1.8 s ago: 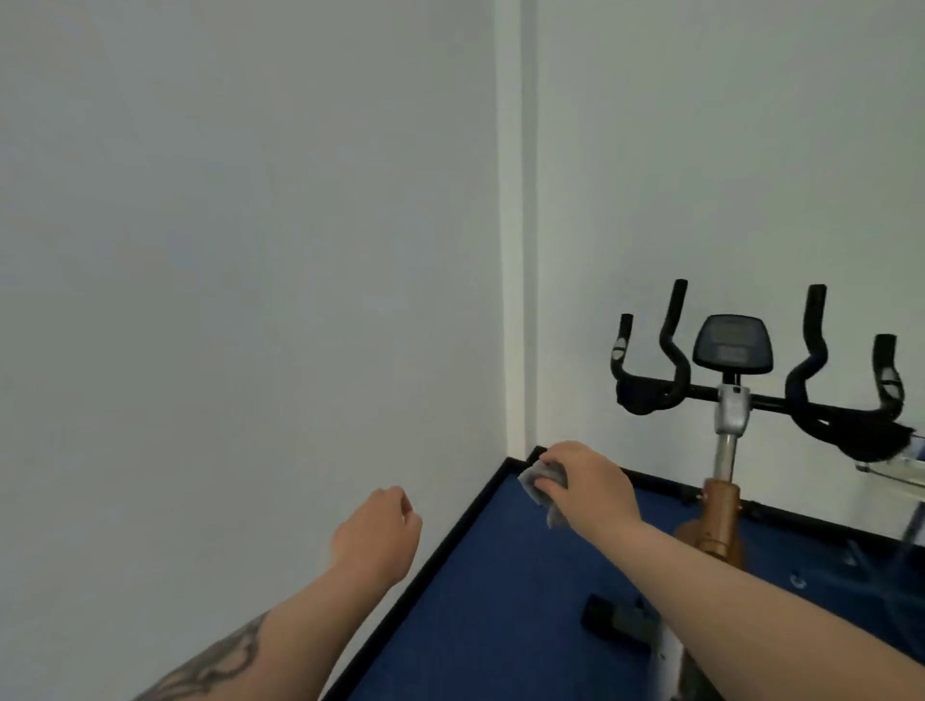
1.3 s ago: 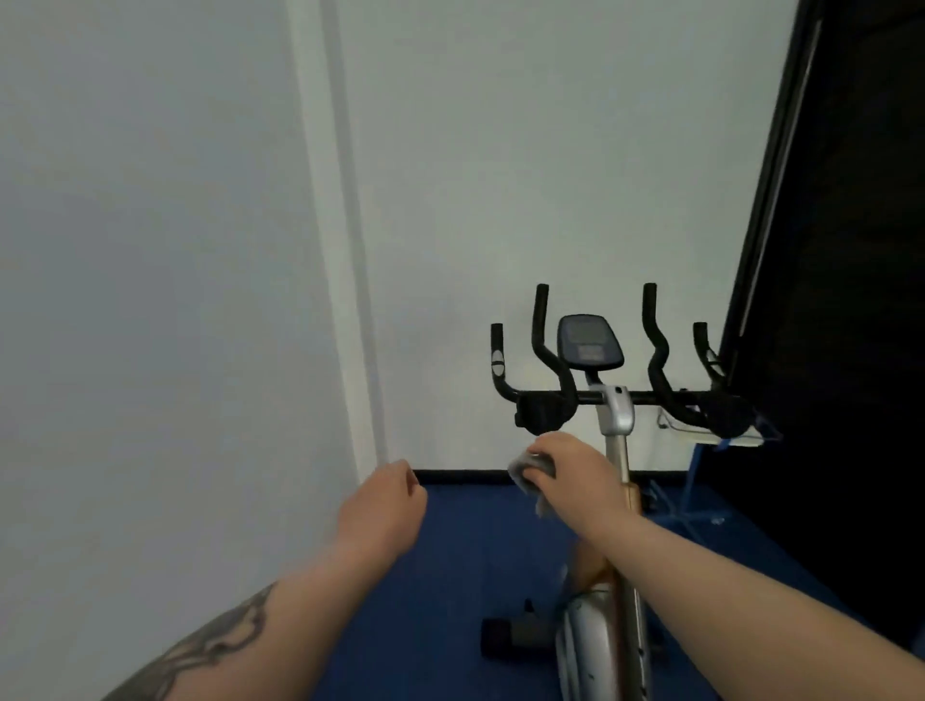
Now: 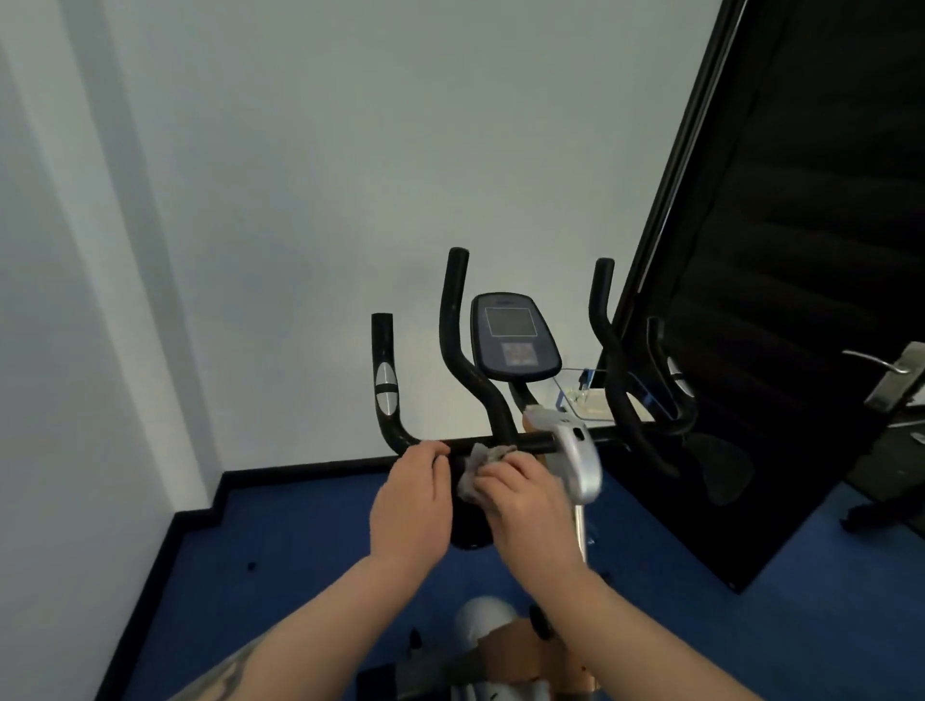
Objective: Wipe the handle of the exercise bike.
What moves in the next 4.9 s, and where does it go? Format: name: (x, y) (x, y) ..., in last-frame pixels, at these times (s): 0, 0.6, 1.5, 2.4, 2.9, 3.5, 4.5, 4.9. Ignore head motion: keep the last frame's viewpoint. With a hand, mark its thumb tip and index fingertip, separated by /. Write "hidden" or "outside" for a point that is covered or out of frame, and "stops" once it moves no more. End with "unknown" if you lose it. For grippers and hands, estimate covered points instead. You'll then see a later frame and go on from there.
gray cleaning rag: (478, 470) (474, 511) (460, 534) (493, 459) (514, 500) (506, 486) (479, 480) (479, 482)
left hand: (440, 456)/(451, 450) (428, 478)/(447, 458) (420, 473)/(447, 472) (442, 460)/(456, 457) (441, 465)/(456, 458) stops
right hand: (484, 498)/(479, 490) (481, 539)/(469, 526) (472, 538)/(460, 528) (497, 467)/(493, 452) (524, 495)/(504, 508) (505, 492)/(518, 472) (487, 474)/(480, 457) (483, 463)/(477, 445)

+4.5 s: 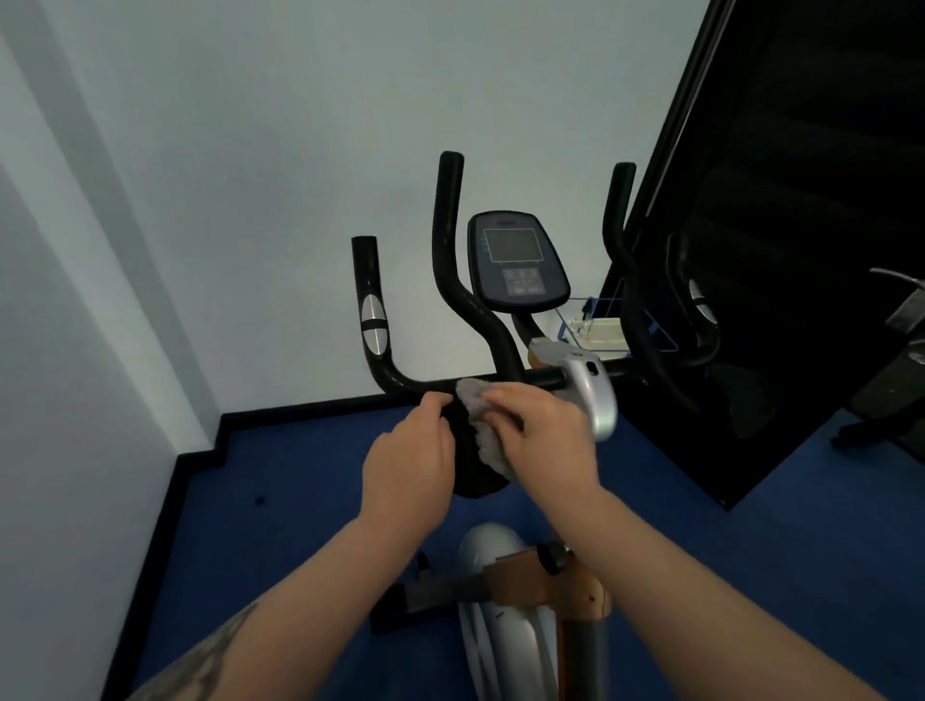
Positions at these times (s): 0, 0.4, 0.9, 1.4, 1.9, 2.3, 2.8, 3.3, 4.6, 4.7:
gray cleaning rag: (483, 423) (482, 425) (544, 438) (527, 397) (522, 385) (502, 368) (490, 340) (490, 340) (443, 287) (439, 268)
left hand: (444, 415)/(451, 397) (442, 415)/(452, 397) (438, 411)/(455, 398) (468, 367)/(467, 370) (465, 366)/(467, 374) (463, 366)/(463, 378) (465, 367)/(471, 379) (468, 365)/(477, 377) (390, 231)/(397, 233) (387, 229)/(399, 235)
right hand: (491, 417)/(483, 398) (487, 405)/(479, 384) (556, 414)/(556, 392) (521, 429)/(523, 405) (513, 397)/(522, 383) (506, 359)/(514, 356) (491, 318)/(493, 313) (492, 315)/(495, 311) (449, 275)/(444, 267) (444, 242)/(444, 238)

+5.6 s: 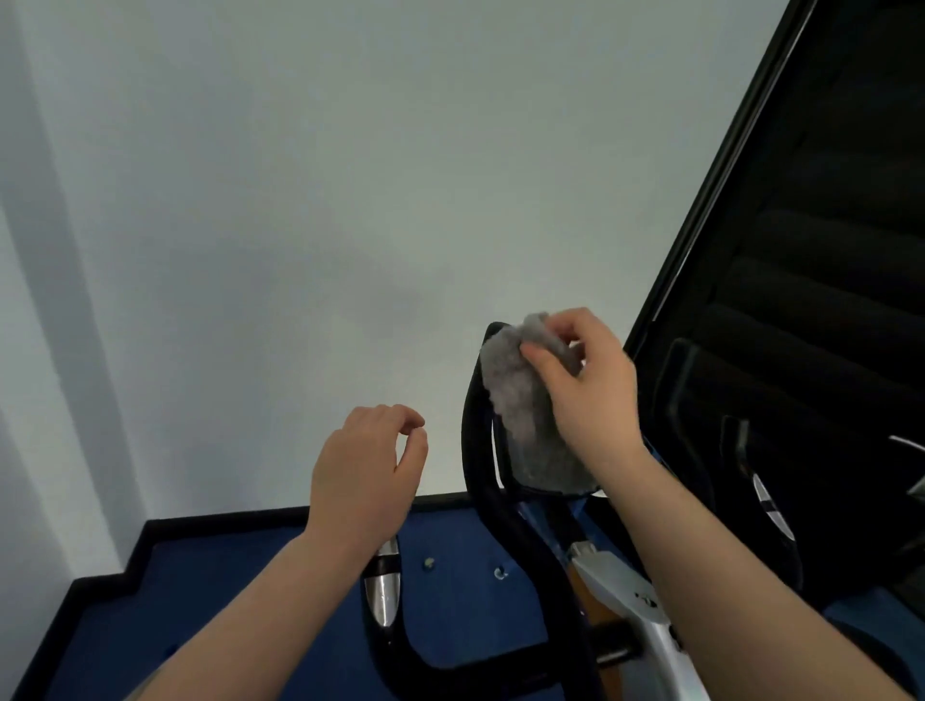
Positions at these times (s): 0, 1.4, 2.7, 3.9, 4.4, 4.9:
gray cleaning rag: (529, 405) (467, 387) (468, 429) outside (597, 614) (601, 670)
left hand: (418, 426)/(425, 420) (412, 429)/(416, 434) (414, 428)/(417, 433) (548, 671)/(534, 645) (539, 669)/(536, 668) (521, 675)/(522, 658)
right hand: (525, 345)/(537, 340) (475, 377)/(475, 370) (475, 446)/(472, 436) (669, 650)/(665, 631) (616, 598)/(603, 596) (608, 615)/(597, 613)

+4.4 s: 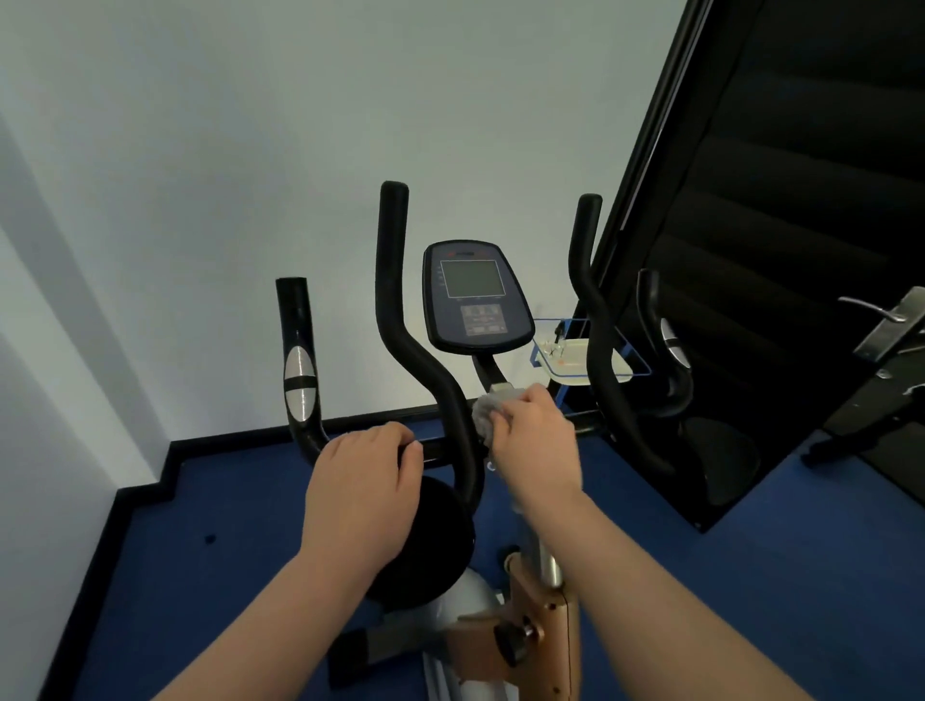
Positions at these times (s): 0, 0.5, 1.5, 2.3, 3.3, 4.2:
gray cleaning rag: (490, 418) (493, 457) (394, 453) (344, 469) (290, 411) (284, 338)
left hand: (414, 434)/(421, 441) (399, 438)/(408, 434) (287, 417)/(292, 382) (254, 366)/(279, 349) (264, 289)/(290, 266) (236, 271)/(256, 244)
right hand: (502, 401)/(499, 407) (497, 416)/(494, 420) (397, 458)/(382, 432) (326, 475)/(355, 457) (299, 370)/(322, 357) (295, 295)/(281, 262)

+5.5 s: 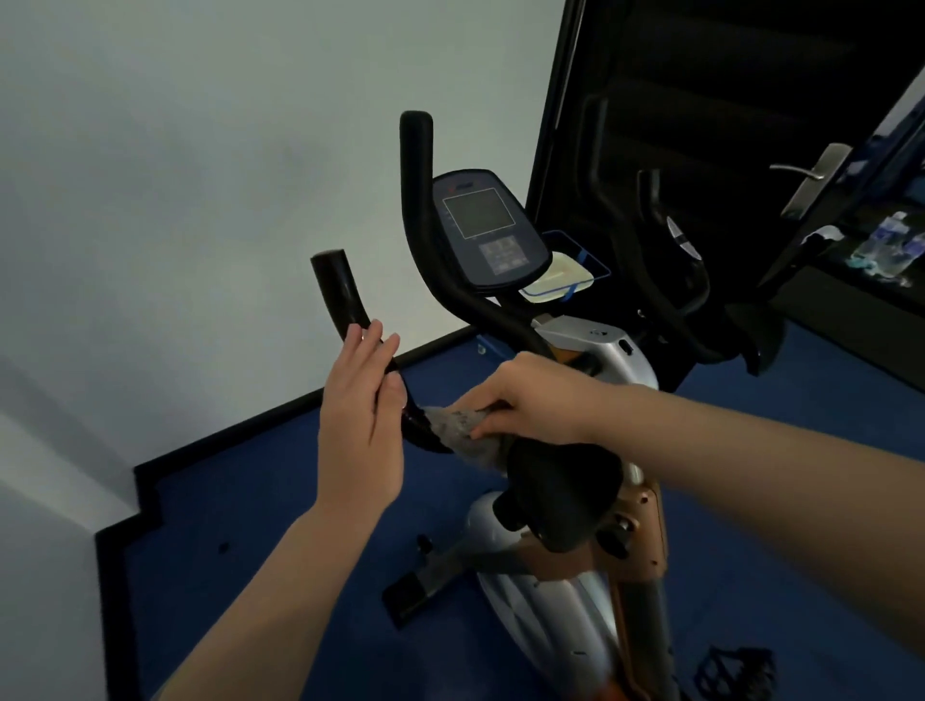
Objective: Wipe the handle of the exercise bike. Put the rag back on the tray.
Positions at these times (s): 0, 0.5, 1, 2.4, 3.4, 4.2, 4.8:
gray cleaning rag: (465, 435) (492, 408) (542, 395) hidden outside outside outside
left hand: (392, 372)/(394, 330) (395, 379)/(392, 336) (342, 434)/(332, 385) unknown
right hand: (472, 425)/(443, 409) (507, 400)/(492, 392) (510, 354)/(560, 375) unknown

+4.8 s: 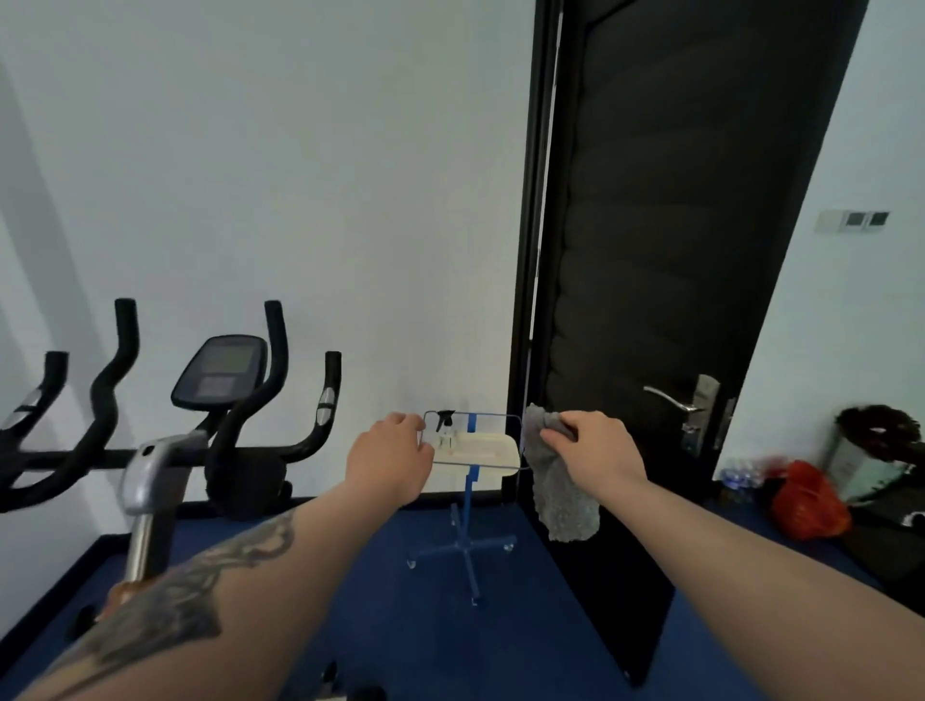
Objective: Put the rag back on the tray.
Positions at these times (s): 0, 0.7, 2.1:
gray cleaning rag: (558, 480) (536, 372) (474, 446)
left hand: (422, 435)/(421, 417) (457, 349)/(452, 343) (444, 444)/(444, 444)
right hand: (544, 426)/(550, 435) (525, 343)/(531, 354) (474, 441)/(477, 447)

